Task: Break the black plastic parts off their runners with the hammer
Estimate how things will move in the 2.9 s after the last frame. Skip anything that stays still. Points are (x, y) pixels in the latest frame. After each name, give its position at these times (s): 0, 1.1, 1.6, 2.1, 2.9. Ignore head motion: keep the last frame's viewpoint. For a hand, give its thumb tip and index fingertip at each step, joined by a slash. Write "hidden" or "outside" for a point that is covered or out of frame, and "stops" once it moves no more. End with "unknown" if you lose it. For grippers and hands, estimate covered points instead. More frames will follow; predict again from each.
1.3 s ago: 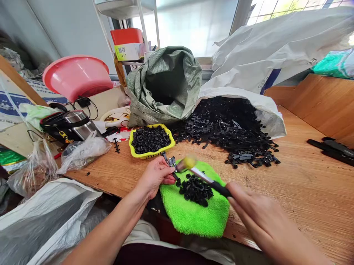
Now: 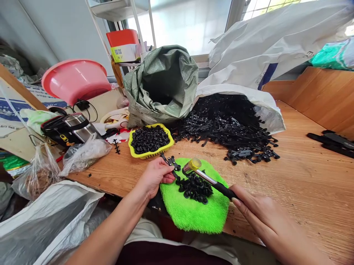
small hammer with yellow tip and black grip: (218, 186) (209, 190) (262, 193) (329, 198) (339, 198)
black plastic runner with parts: (171, 164) (170, 161) (84, 187) hidden hidden
left hand: (174, 167)/(168, 167) (177, 167)/(168, 168) (88, 201)/(87, 197) (124, 171)/(125, 168) (204, 129)/(209, 123)
right hand: (238, 200)/(230, 205) (226, 200)/(223, 204) unknown

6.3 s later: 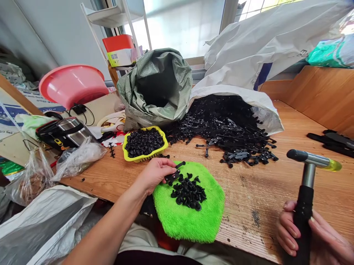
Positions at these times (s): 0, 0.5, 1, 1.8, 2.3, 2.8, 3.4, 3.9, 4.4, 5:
small hammer with yellow tip and black grip: hidden (249, 191) (209, 186) (221, 182) (225, 187) (241, 194) (242, 194) (236, 192) (218, 191) (219, 194)
black plastic runner with parts: (173, 174) (175, 174) (172, 175) (170, 170) (169, 168) (178, 167) (179, 170) stops
left hand: (178, 171)/(177, 168) (179, 172)/(177, 169) (178, 172)/(176, 169) (176, 167)/(172, 165) (173, 165)/(169, 163) (184, 165)/(179, 161) (188, 170)/(179, 161) (189, 170)/(178, 161) stops

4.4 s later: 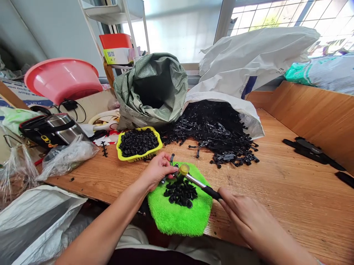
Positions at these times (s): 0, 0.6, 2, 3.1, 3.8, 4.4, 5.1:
small hammer with yellow tip and black grip: (207, 189) (208, 192) (219, 183) (237, 193) (236, 194) (210, 176) (216, 176)
left hand: (181, 169)/(171, 162) (181, 170)/(171, 163) (173, 160)/(166, 159) (178, 163)/(181, 164) (178, 166)/(180, 166) (176, 165)/(179, 165) (174, 162)/(177, 167)
right hand: (225, 201)/(224, 209) (223, 202)/(221, 207) (232, 192)/(228, 198) (256, 221)/(240, 205) (256, 217)/(240, 209) (227, 183)/(223, 189) (227, 186)/(228, 194)

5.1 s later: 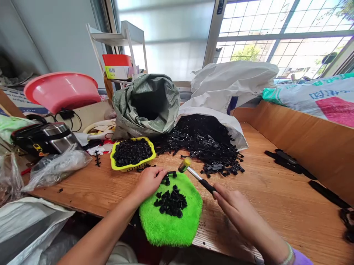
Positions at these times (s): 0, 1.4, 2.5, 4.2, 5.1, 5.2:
small hammer with yellow tip and black grip: (204, 183) (222, 195) (210, 194) (202, 194) (239, 205) (244, 206)
black plastic runner with parts: (167, 177) (171, 170) (169, 171) (168, 168) outside outside
left hand: (167, 170)/(170, 176) (175, 173)/(170, 170) (173, 172)/(167, 171) (175, 174)/(167, 171) outside outside
right hand: (214, 193)/(215, 201) (226, 206)/(219, 208) (222, 213)/(214, 201) (216, 206)/(214, 211) unknown

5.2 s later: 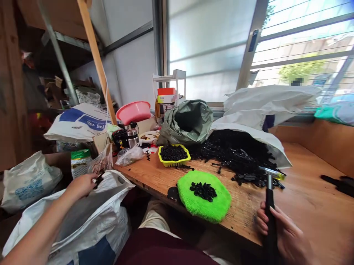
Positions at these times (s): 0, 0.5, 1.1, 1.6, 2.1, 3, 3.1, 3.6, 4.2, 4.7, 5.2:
black plastic runner with parts: (187, 162) (187, 162) (187, 162) (187, 162) (187, 162) (190, 164) (192, 164) (196, 162) (176, 167) (178, 167) (191, 163)
left hand: (100, 181)/(102, 178) (188, 175)/(192, 174) (193, 178)/(198, 179) (187, 180)/(190, 180) (189, 182)/(190, 184) (184, 169)/(186, 167) (185, 168)/(187, 165) (192, 165)/(194, 166) (170, 167)/(176, 168) (178, 171)/(176, 164) (191, 164)/(192, 164)
right hand: (268, 208)/(264, 208) (270, 207)/(266, 207) (267, 204)/(261, 203) stops

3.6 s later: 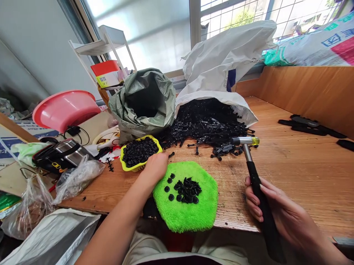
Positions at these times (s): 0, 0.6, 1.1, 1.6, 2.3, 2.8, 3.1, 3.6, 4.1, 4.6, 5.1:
small hammer with yellow tip and black grip: (256, 183) (257, 185) (253, 180) (253, 180) (251, 179) (251, 179) (252, 179) (243, 174) (222, 177) (210, 176) (203, 171)
black plastic runner with parts: (169, 156) (140, 180) (145, 178) (161, 164) (167, 169) (168, 169) (168, 170) (169, 171) stops
left hand: (166, 160)/(168, 159) (135, 181)/(144, 177) (147, 182)/(144, 170) (162, 164)/(163, 162) (170, 168)/(171, 166) stops
right hand: (261, 186)/(251, 185) (261, 188)/(251, 185) (258, 189)/(249, 184) (259, 188)/(249, 184) (255, 186)/(246, 184) (257, 185)/(247, 184) (257, 186)/(247, 185) (246, 184)/(240, 186) (228, 188)/(224, 191) (220, 186)/(214, 184) (210, 181)/(212, 189)

